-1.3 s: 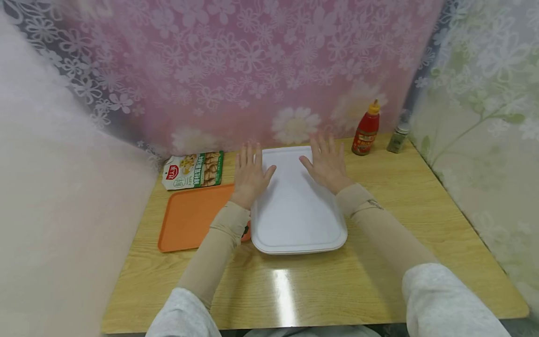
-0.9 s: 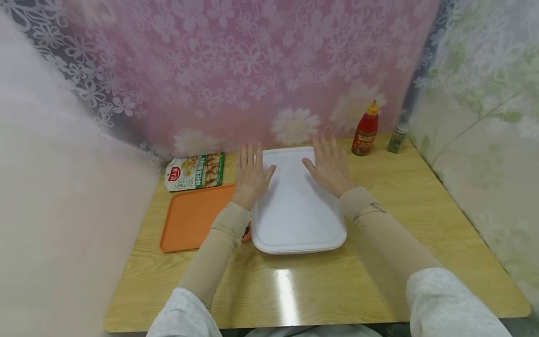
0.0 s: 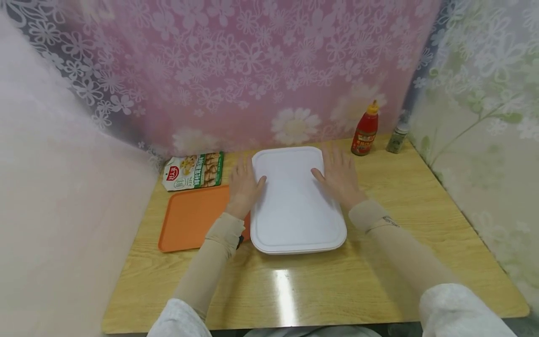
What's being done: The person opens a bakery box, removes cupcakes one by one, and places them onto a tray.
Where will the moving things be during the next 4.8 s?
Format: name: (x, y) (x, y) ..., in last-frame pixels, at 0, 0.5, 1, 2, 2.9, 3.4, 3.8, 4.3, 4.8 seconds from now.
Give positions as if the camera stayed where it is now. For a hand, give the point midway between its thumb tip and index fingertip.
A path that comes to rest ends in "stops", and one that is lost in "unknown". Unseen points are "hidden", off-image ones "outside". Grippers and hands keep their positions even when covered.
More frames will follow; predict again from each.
white box lid: (295, 198) (295, 198) (294, 198) (296, 194) (314, 186) (327, 184) (344, 187) (358, 189) (370, 189)
left hand: (264, 166) (260, 179) (260, 182) (261, 183) (275, 171) (286, 165) (300, 166) (313, 168) (324, 167)
right hand: (324, 156) (327, 162) (332, 174) (336, 169) (355, 162) (369, 160) (386, 162) (402, 167) (418, 165)

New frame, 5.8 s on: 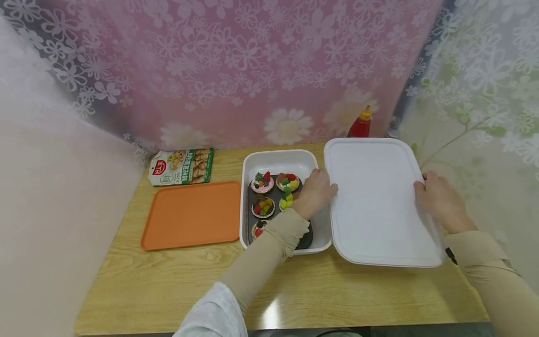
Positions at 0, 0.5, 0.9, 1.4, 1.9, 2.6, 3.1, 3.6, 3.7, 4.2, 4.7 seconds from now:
white box lid: (380, 199) (385, 200) (387, 202) (387, 203) (385, 204) (383, 210) (384, 213) (383, 217) stops
left hand: (334, 179) (339, 179) (340, 178) (345, 183) (347, 183) (351, 189) (353, 196) (355, 197) stops
right hand: (426, 179) (431, 180) (430, 182) (428, 184) (422, 190) (417, 193) (417, 196) (413, 200) stops

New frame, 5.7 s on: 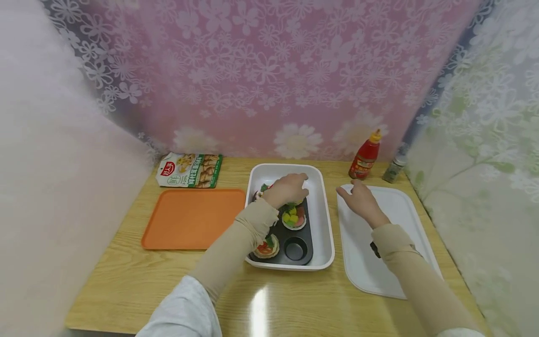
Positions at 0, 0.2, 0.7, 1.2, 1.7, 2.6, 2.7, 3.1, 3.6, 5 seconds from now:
pink-frosted fruit cupcake: (261, 193) (261, 193) (261, 193) (269, 194) (269, 194) (268, 193) (268, 193) (268, 192) (270, 182) (235, 174)
left hand: (314, 184) (300, 183) (281, 185) (279, 197) (277, 197) (277, 196) (276, 196) (276, 195) (280, 186) (247, 172)
right hand: (350, 184) (342, 184) (331, 189) (326, 191) stops

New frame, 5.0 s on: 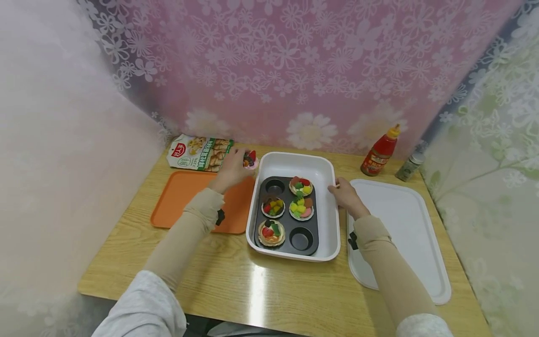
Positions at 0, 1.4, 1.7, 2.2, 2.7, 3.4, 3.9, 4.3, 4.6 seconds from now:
pink-frosted fruit cupcake: (248, 161) (188, 170) (183, 172) stops
left hand: (259, 161) (198, 171) (194, 172) (193, 173) (198, 155) (261, 160) (281, 189) (283, 199) (285, 203)

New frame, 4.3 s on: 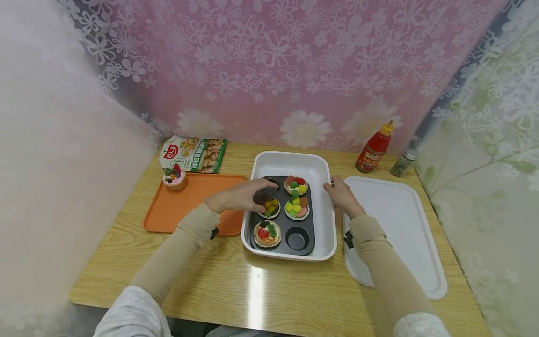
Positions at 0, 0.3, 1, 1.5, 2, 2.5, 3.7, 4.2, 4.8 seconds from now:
chocolate fruit cupcake: (269, 207) (269, 207) (269, 207) (268, 206) (269, 206) (268, 205) (261, 187) (247, 178) (229, 174)
left hand: (278, 199) (280, 203) (280, 208) (281, 210) (282, 210) (281, 208) (273, 188) (260, 178) (241, 173)

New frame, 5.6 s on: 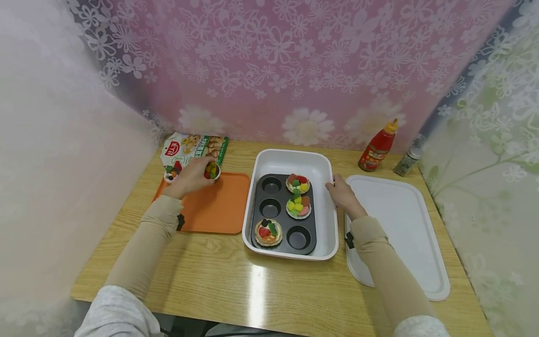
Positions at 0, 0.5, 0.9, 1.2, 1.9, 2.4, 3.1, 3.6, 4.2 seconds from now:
left hand: (223, 170) (216, 170) (216, 171) (215, 172) (222, 162) (256, 169) (279, 204) (279, 215) (281, 230)

